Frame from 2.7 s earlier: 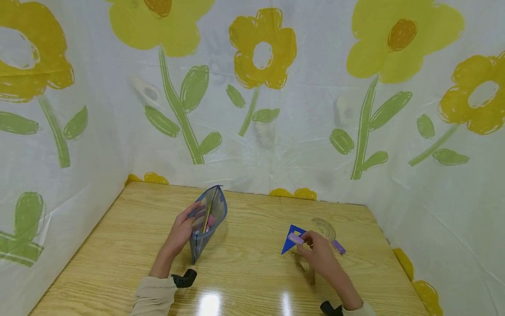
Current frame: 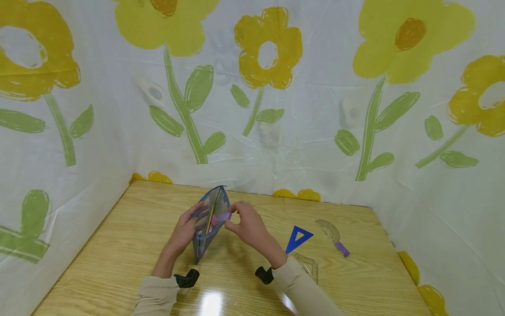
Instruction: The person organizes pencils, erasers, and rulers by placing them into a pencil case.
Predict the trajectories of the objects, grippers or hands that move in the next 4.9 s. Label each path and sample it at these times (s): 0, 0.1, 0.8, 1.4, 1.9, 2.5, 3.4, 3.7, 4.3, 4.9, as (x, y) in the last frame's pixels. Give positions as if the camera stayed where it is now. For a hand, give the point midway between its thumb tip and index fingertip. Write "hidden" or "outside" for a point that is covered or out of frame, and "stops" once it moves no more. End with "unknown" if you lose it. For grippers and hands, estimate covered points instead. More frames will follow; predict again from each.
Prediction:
right hand: (225, 219) (224, 219) (217, 224) (222, 224) (241, 229) (271, 232) (294, 232) (294, 234) (291, 239) (291, 239)

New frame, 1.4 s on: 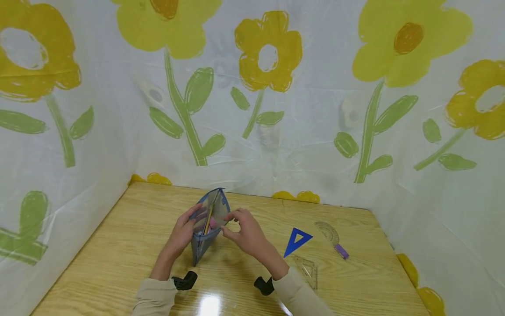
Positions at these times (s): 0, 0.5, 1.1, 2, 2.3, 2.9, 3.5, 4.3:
right hand: (222, 226) (240, 231) (270, 234) (294, 234) (293, 236) (291, 241) (290, 241) (287, 237)

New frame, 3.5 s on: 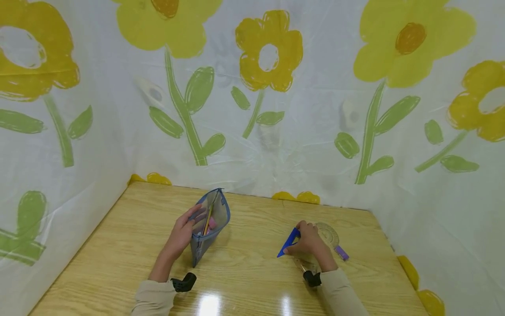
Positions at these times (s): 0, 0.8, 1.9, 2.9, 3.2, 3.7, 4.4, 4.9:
blue triangle ruler: (290, 241) (291, 239) (277, 234) (242, 213) (233, 206) (220, 208) (212, 226) (212, 226)
right hand: (290, 242) (287, 238) (273, 230) (241, 208) (231, 201) (218, 203) (215, 208) (228, 215)

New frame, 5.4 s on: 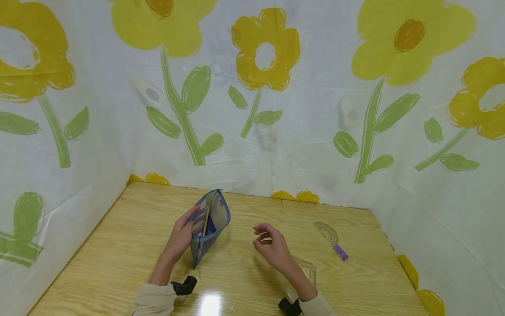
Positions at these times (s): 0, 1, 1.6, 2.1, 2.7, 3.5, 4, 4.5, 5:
clear triangle ruler: (308, 269) (303, 266) (302, 266) (293, 264) (282, 253) (258, 238) (238, 220) (223, 207) (217, 208)
right hand: (251, 237) (303, 272) (296, 276) (284, 267) (272, 250) (246, 234) (228, 216) (220, 204) (216, 203)

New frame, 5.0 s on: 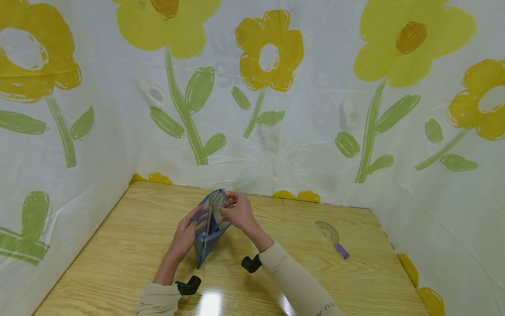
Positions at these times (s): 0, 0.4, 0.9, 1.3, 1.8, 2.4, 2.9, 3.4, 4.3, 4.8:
clear triangle ruler: (221, 207) (218, 212) (216, 216) hidden hidden hidden hidden hidden hidden hidden
right hand: (219, 203) (217, 207) (216, 208) (222, 209) (231, 222) (261, 229) (287, 229) (312, 221) (327, 229) (327, 228)

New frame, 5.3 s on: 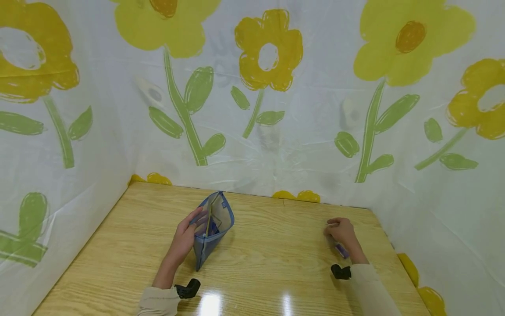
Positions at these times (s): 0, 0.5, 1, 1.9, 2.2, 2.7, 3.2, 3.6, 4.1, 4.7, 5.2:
clear protractor: (328, 228) (321, 223) (312, 222) (279, 227) (265, 226) (246, 214) (231, 202) (221, 206) (215, 210) (212, 217) hidden
right hand: (326, 228) (316, 218) (308, 218) (272, 223) (259, 221) (239, 208) (228, 201) (219, 203) (214, 205) (211, 211) (214, 211)

